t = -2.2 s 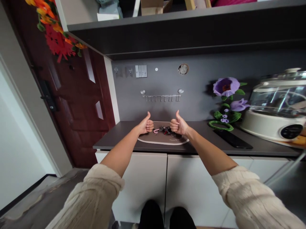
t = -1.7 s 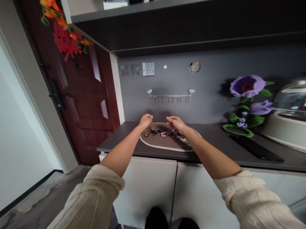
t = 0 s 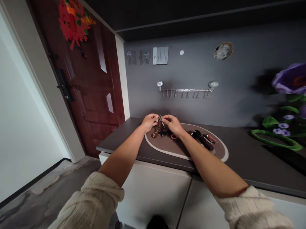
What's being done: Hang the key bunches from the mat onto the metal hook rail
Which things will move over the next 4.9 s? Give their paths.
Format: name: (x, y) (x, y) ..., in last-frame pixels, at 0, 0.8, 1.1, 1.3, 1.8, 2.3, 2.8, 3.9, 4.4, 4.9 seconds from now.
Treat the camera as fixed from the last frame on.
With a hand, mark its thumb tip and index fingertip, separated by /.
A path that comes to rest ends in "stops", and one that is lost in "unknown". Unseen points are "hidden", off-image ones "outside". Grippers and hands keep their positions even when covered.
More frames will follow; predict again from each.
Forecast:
key bunch with brown-gold fob: (157, 129) (163, 125) (165, 111) (163, 107) (160, 105) (161, 107) stops
left hand: (159, 115)/(159, 117) (160, 112)/(161, 115) (157, 114)/(157, 119) (157, 115)/(158, 119) (157, 115)/(157, 119) (156, 115)/(156, 119) (157, 115)/(157, 119) (163, 130)/(166, 131) (161, 127)/(163, 127) (163, 123)/(164, 123)
right hand: (162, 119)/(162, 119) (166, 114)/(167, 116) (167, 102)/(168, 104) (166, 95)/(167, 98) (165, 96)/(165, 97) (166, 100)/(165, 100) (165, 105)/(166, 106) (169, 129)/(166, 129) (169, 129)/(166, 129) (166, 125)/(166, 125)

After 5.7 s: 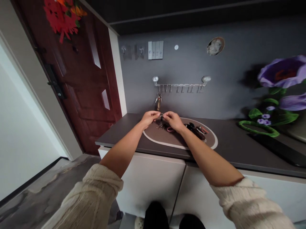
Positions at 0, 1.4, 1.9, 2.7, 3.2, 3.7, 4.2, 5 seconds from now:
black-headed key bunch: (162, 118) (162, 94) (162, 95) (162, 97) stops
left hand: (161, 114)/(161, 113) (160, 116)/(161, 118) (160, 116)/(161, 117) (160, 116)/(161, 118) (160, 121)/(162, 121) (161, 122)/(165, 121) (161, 121)/(162, 122) (162, 115)/(161, 115)
right hand: (163, 116)/(163, 117) (165, 92)/(164, 92) (164, 92)/(164, 93) (166, 97)/(166, 98) (168, 116)/(167, 116) (169, 124)/(166, 123) (169, 123)/(166, 122) (164, 119)/(163, 118)

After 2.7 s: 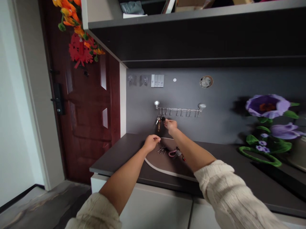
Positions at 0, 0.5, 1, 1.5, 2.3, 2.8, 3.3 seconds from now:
silver key bunch: (161, 151) (161, 151) (161, 151) (161, 151) (162, 145) (163, 145) (165, 143)
right hand: (166, 120)/(165, 121) (168, 139)/(167, 139) (169, 148)/(166, 147) (169, 147)/(166, 146) (164, 142)/(163, 141) (163, 140)/(164, 141) (166, 139)/(167, 140)

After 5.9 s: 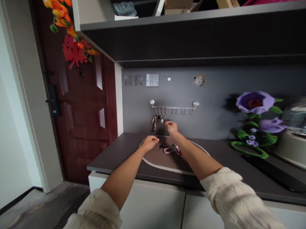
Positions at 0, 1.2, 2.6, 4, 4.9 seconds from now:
black-headed key on ring: (162, 147) (162, 147) (163, 142) (166, 116) (166, 118)
left hand: (159, 139)/(159, 142) (162, 144)/(163, 146) (163, 139)/(163, 137) (163, 141)/(164, 144) (163, 140)/(163, 144)
right hand: (166, 123)/(164, 122) (167, 144)/(164, 143) (165, 138)/(165, 139) (168, 116)/(168, 115) (167, 115)/(166, 115)

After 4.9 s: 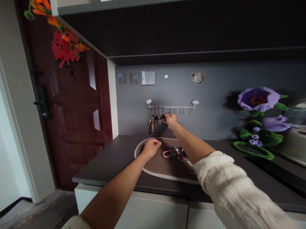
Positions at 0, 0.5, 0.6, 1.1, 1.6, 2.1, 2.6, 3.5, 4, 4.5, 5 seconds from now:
keys with pink loop strap: (168, 153) (168, 153) (168, 153) (168, 153) (168, 153) (168, 153) (164, 156) (167, 154) (169, 153) (171, 150) (168, 127)
left hand: (161, 143)/(161, 147) (161, 143)/(161, 146) (160, 143)/(161, 146) (164, 147)/(164, 146) (169, 147)/(173, 147) (168, 150)/(171, 149) (167, 147)/(168, 148) (169, 139)/(168, 139) (171, 139)/(169, 137) (167, 136)/(167, 138) (167, 140)/(168, 142)
right hand: (165, 115)/(164, 115) (166, 117)/(165, 117) (167, 118)/(166, 118) (174, 133)/(172, 133) (177, 145)/(173, 143) (178, 145)/(173, 142) (178, 145)/(174, 142) (171, 143)/(170, 144) (173, 141)/(172, 142) (176, 137)/(177, 139) (174, 120)/(175, 122)

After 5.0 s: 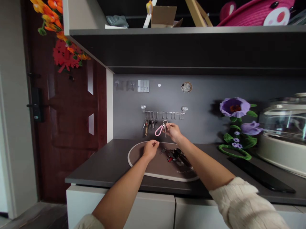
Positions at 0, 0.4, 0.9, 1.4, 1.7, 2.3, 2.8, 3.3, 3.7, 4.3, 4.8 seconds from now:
small silver key on ring: (164, 151) (164, 151) (164, 151) (164, 151) (164, 151) (164, 151) (163, 148) (165, 144) (166, 143) (170, 138) (170, 123)
left hand: (159, 142)/(159, 145) (159, 143)/(160, 146) (157, 143)/(158, 145) (158, 147)/(158, 147) (158, 149)/(158, 148) (163, 149)/(164, 149) (162, 145)/(163, 146) (162, 141)/(163, 142) (164, 140)/(164, 140) (165, 142)/(165, 143) (164, 145)/(165, 147)
right hand: (165, 124)/(166, 125) (163, 121)/(165, 121) (165, 123)/(164, 122) (166, 128)/(166, 126) (167, 133)/(167, 131) (171, 142)/(168, 141) (168, 145)/(167, 143) (166, 143)/(164, 144) (167, 141)/(166, 142) (171, 135)/(170, 136) (170, 121)/(170, 121)

